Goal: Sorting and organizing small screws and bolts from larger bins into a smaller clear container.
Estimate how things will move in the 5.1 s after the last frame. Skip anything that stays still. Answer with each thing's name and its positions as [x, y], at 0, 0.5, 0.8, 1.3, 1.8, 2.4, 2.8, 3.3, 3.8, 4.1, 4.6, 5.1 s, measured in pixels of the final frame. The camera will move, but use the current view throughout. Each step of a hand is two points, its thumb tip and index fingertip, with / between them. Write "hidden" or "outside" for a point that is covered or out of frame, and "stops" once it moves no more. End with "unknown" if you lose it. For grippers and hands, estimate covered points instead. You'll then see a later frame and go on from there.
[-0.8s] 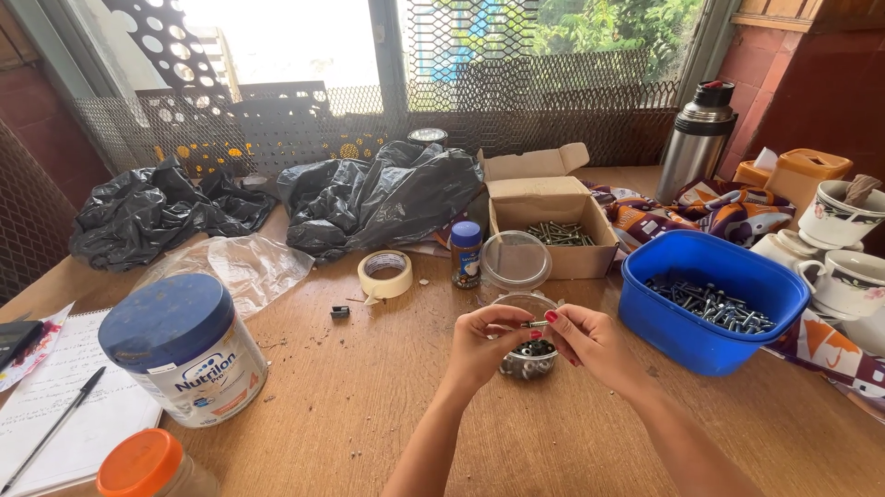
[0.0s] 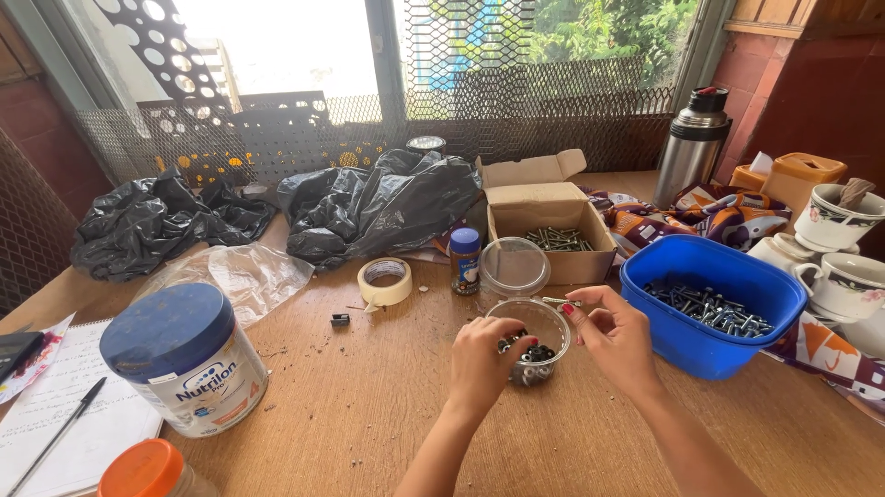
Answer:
silver bolt: [556, 301] [569, 291] [572, 235] hidden hidden hidden hidden hidden hidden hidden hidden hidden
silver bolt: hidden hidden hidden hidden hidden hidden hidden [704, 267] [547, 331] [541, 326] [532, 318] [531, 318]
left hand: [533, 339]/[524, 328] [542, 342]/[531, 340] [540, 341]/[530, 337] [540, 335]/[530, 344] [539, 338]/[530, 347] [541, 337]/[530, 347] [541, 338]/[531, 348] [540, 339]/[533, 347] [540, 340]/[532, 336] [523, 340]/[529, 345] [524, 319]/[524, 316] [519, 317]/[522, 316]
right hand: [571, 311]/[569, 302] [583, 293]/[578, 291] [579, 239]/[579, 235] [653, 237]/[660, 230] [682, 314]/[684, 297] [697, 302]/[691, 307] [729, 291]/[714, 299] [720, 251]/[726, 260] [555, 326]/[561, 325] [523, 333]/[520, 331] [539, 324]/[536, 310] [549, 311]/[545, 296]

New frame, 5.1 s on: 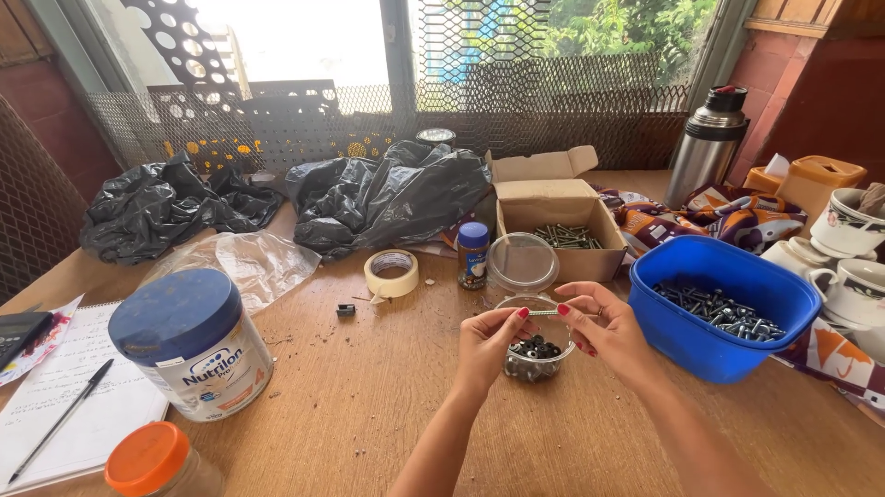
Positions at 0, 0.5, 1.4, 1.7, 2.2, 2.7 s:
right hand: [562, 306]/[558, 291] [559, 316]/[557, 300] [559, 312]/[554, 308] [563, 297]/[565, 345] [558, 316]/[558, 300] [569, 297]/[558, 318]

